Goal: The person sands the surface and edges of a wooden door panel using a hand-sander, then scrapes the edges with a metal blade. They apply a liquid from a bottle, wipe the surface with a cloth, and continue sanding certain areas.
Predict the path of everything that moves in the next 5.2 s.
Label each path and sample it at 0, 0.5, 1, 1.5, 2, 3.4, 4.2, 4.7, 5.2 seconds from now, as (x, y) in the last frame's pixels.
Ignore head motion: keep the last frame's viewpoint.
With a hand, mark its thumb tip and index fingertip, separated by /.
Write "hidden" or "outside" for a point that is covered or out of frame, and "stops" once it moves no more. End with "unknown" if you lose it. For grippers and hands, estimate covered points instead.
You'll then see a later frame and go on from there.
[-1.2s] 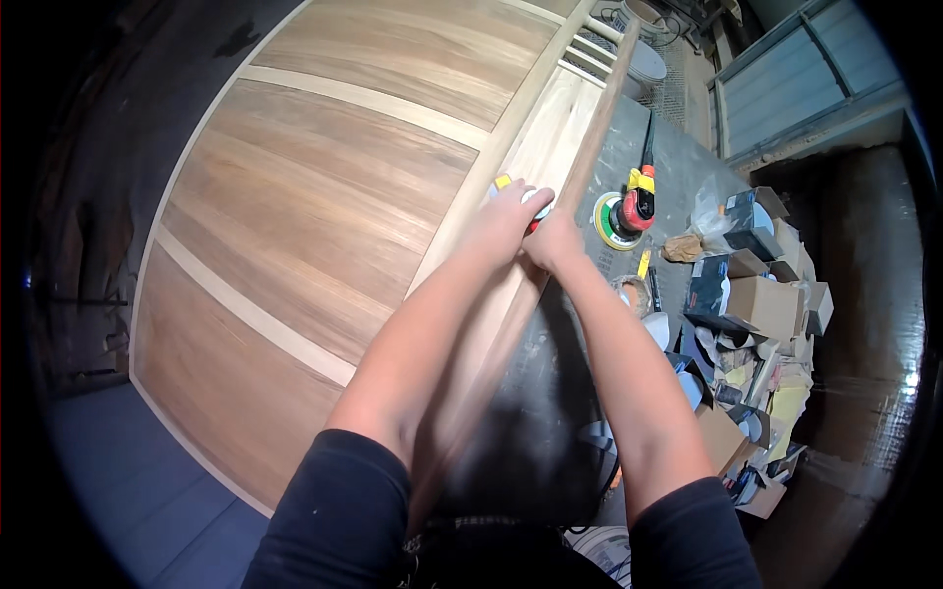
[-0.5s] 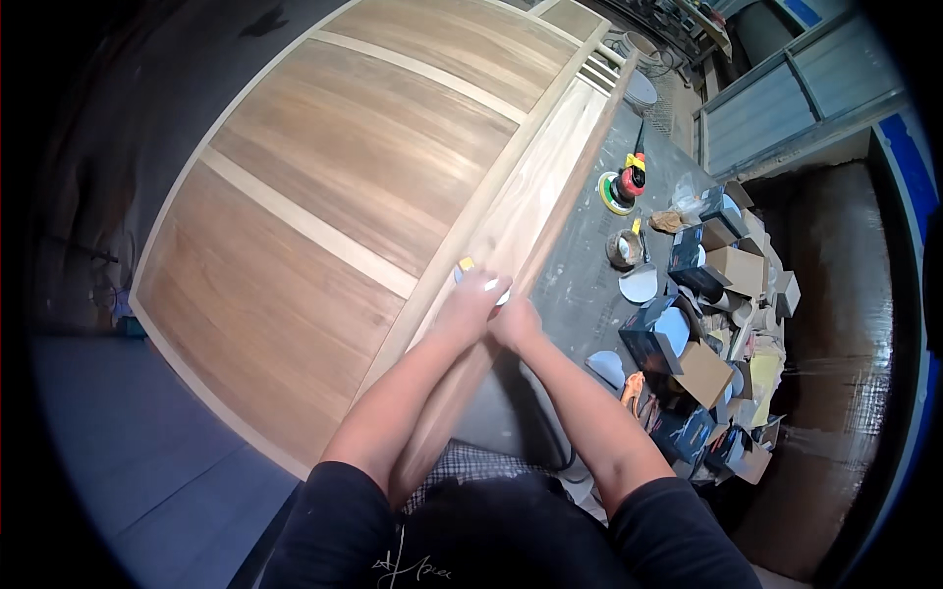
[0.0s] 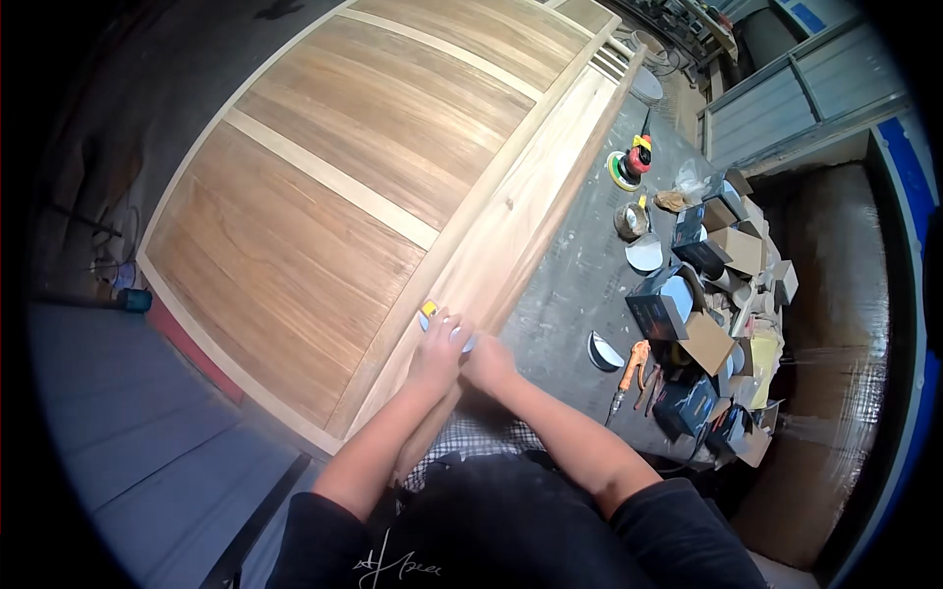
hand sander with yellow clip and silver top: (446, 328) (467, 296) (447, 336) (385, 436) (377, 451) (378, 452) (438, 347) (460, 312) (442, 343)
left hand: (458, 350)/(469, 323) (483, 314)/(489, 287) (463, 350)/(467, 325) (405, 453)/(402, 435) (394, 466)/(389, 450) (377, 478)/(370, 455) (455, 365)/(467, 346) (474, 335)/(487, 309) (463, 363)/(468, 339)
right hand: (462, 356)/(468, 347) (475, 326)/(485, 315) (460, 360)/(470, 349) (406, 454)/(414, 443) (400, 468)/(406, 454) (404, 469)/(402, 454) (461, 373)/(467, 360) (474, 336)/(482, 327) (463, 366)/(467, 352)

